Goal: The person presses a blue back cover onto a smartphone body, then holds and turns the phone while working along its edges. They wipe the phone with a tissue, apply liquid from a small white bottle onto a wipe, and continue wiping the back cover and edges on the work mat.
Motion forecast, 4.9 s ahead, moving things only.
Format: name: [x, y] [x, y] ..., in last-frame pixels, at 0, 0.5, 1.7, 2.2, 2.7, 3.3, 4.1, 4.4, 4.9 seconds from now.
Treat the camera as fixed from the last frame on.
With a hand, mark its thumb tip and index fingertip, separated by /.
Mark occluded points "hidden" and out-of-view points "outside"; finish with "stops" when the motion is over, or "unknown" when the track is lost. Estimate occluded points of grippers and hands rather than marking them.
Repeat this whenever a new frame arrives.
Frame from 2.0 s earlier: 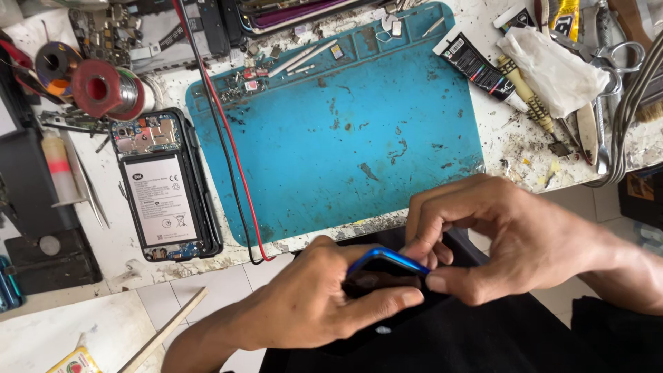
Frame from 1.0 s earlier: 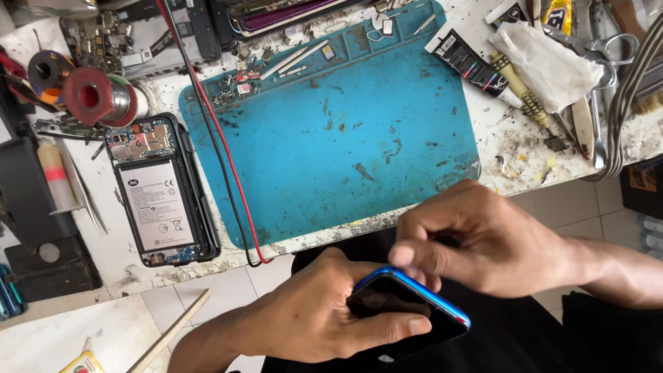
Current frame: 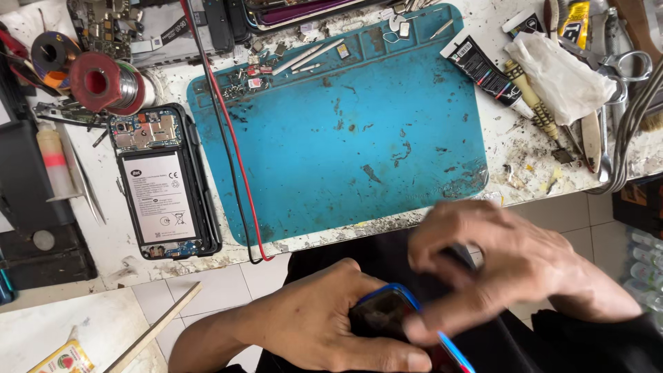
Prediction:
blue smartphone: [404, 332] [409, 334] [415, 330] [411, 325] [407, 318] [395, 310] [376, 299] [306, 156] [313, 166]
left hand: [409, 367]/[381, 352] [421, 362]/[425, 333] [435, 344]/[404, 325] [430, 342]/[412, 327] [418, 334]/[385, 330] [402, 317]/[404, 314] [373, 281]/[385, 257] [278, 160]/[344, 119] [381, 221]/[381, 174]
right hand: [446, 334]/[419, 332] [470, 333]/[420, 281] [419, 282]/[413, 291] [426, 290]/[407, 273] [429, 250]/[403, 265] [470, 312]/[453, 323] [423, 247]/[401, 225] [431, 196]/[439, 168] [448, 210]/[433, 211]

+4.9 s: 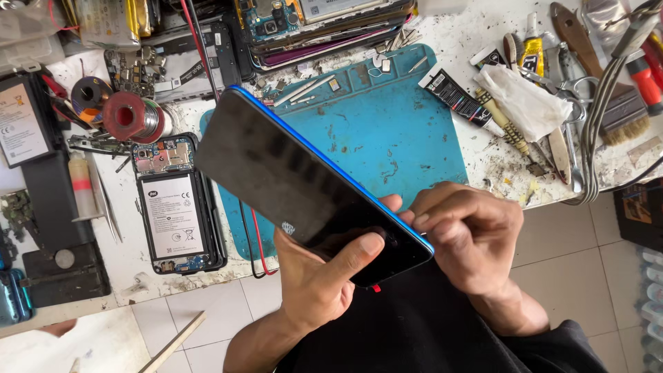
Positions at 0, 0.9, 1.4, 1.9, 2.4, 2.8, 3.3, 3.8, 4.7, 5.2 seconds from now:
blue smartphone: [311, 189] [297, 203] [294, 191] [341, 205] [350, 211] [349, 206] [319, 192] [316, 185] [337, 242] [326, 234]
left hand: [373, 236]/[372, 194] [380, 249]/[364, 220] [369, 239]/[355, 204] [396, 255]/[388, 215] [388, 273]/[387, 222] [382, 269]/[384, 216] [359, 243]/[365, 201] [353, 231]/[360, 197] [355, 240]/[340, 196] [349, 226]/[339, 194]
right hand: [435, 226]/[423, 228] [402, 233]/[404, 199] [405, 244]/[400, 196] [414, 236]/[409, 187] [424, 216]/[421, 212] [411, 277]/[404, 273] [397, 312]/[405, 274] [401, 278]/[408, 246] [395, 255]/[402, 234] [391, 246]/[391, 205]

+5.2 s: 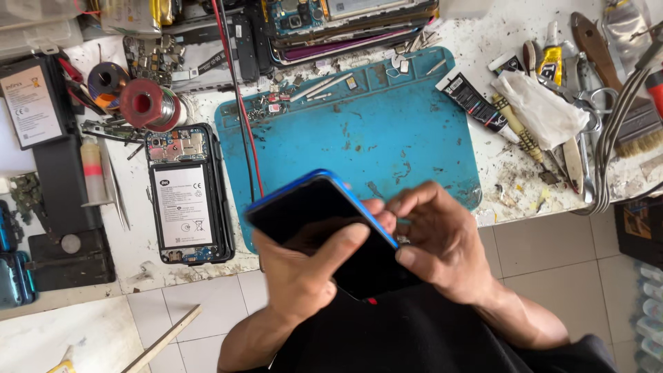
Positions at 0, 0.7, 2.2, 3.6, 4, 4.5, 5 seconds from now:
blue smartphone: [337, 236] [345, 235] [332, 234] [323, 284] [347, 284] [381, 288] [384, 291]
left hand: [361, 229]/[352, 197] [371, 226]/[369, 202] [356, 222]/[350, 191] [352, 289]/[347, 259] [389, 291]/[388, 269] [415, 302]/[408, 284] [414, 307]/[411, 290]
right hand: [401, 252]/[402, 210] [397, 238]/[402, 201] [406, 265]/[393, 239] [381, 290]/[402, 283] [395, 281]/[383, 258] [436, 282]/[437, 267] [435, 283]/[452, 275]

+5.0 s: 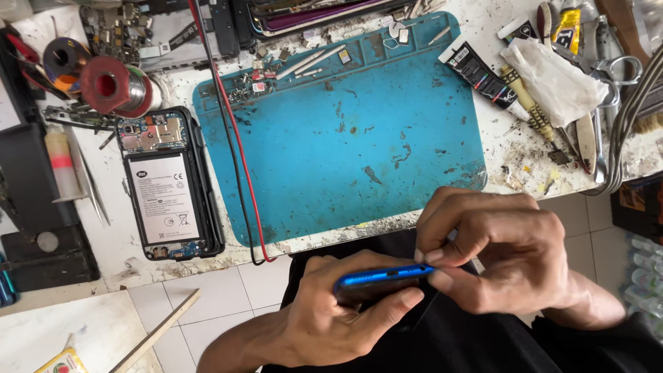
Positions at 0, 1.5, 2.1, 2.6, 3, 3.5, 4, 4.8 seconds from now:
blue smartphone: [383, 285] [385, 298] [385, 300] [390, 310] [395, 308] [394, 303] [404, 304] [401, 296]
left hand: [414, 300]/[411, 281] [413, 315]/[406, 307] [412, 315]/[406, 309] [406, 330]/[405, 315] [412, 326]/[415, 315] [403, 313]/[407, 297] [412, 321]/[397, 320] [405, 322]/[410, 276]
right hand: [438, 277]/[456, 268] [431, 306]/[450, 297] [423, 298]/[439, 288] [432, 310]/[436, 298] [437, 311]/[426, 291] [459, 249]/[429, 240] [437, 307]/[413, 281] [421, 297]/[396, 273]

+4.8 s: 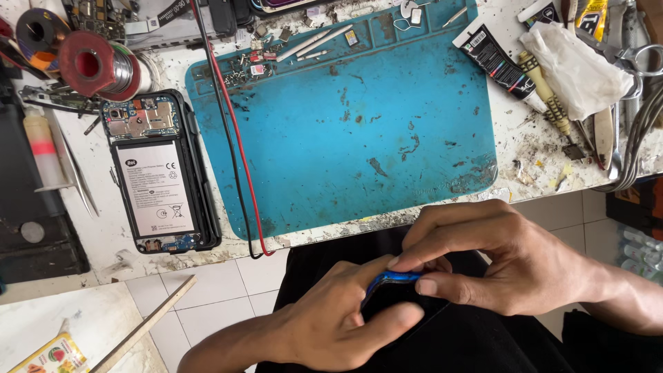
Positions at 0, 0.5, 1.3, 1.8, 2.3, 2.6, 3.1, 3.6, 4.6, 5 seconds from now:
blue smartphone: [404, 292] [404, 298] [414, 295] [431, 295] [436, 297] [445, 304] [414, 249] [395, 245] [380, 163] [367, 119]
left hand: [407, 319]/[412, 270] [413, 317]/[406, 305] [419, 317]/[423, 291] [426, 305]/[429, 289] [432, 315]/[432, 300] [448, 309]/[424, 298] [410, 258]/[396, 255] [394, 227]/[400, 205] [369, 201]/[373, 172] [336, 166]/[336, 151]
right hand: [425, 295]/[400, 270] [421, 306]/[429, 288] [428, 304]/[417, 284] [435, 194]/[428, 204] [445, 308]/[423, 287] [407, 258]/[418, 267] [407, 250]/[406, 225] [429, 212]/[422, 171] [420, 244]/[375, 169] [382, 187]/[381, 154]

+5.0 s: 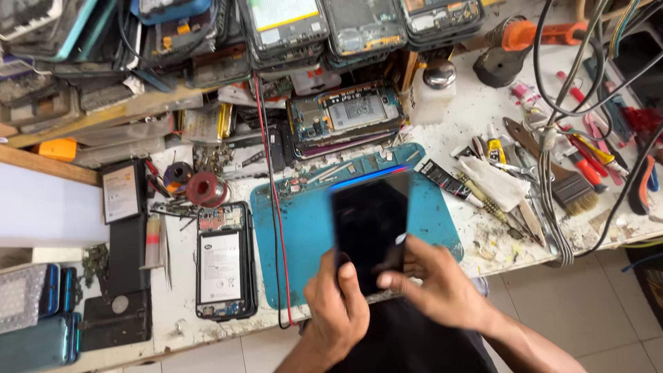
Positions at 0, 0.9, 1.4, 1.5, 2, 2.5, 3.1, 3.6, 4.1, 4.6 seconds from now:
blue smartphone: [371, 230] [308, 242] [358, 261] [342, 258] [333, 269] [207, 334] [244, 307] [310, 276] [365, 257] [309, 281]
wooden-handled paintbrush: [554, 168] [554, 168] [554, 168] [554, 168] [554, 168] [554, 168] [554, 168] [554, 168] [581, 178] hidden
left hand: [349, 264]/[349, 253] [226, 252]/[308, 165] [288, 273]/[387, 203] [273, 265]/[378, 203] [325, 287]/[359, 204] [162, 361]/[224, 276] [203, 305]/[257, 252] [278, 264]/[298, 241] [336, 242]/[346, 224] [297, 264]/[310, 246]
right hand: [388, 283]/[386, 257] [421, 320]/[424, 212] [382, 329]/[356, 237] [378, 345]/[343, 262] [375, 307]/[380, 202] [395, 294]/[388, 266] [511, 212]/[522, 192] [583, 214]/[596, 188] [614, 209]/[620, 195] outside

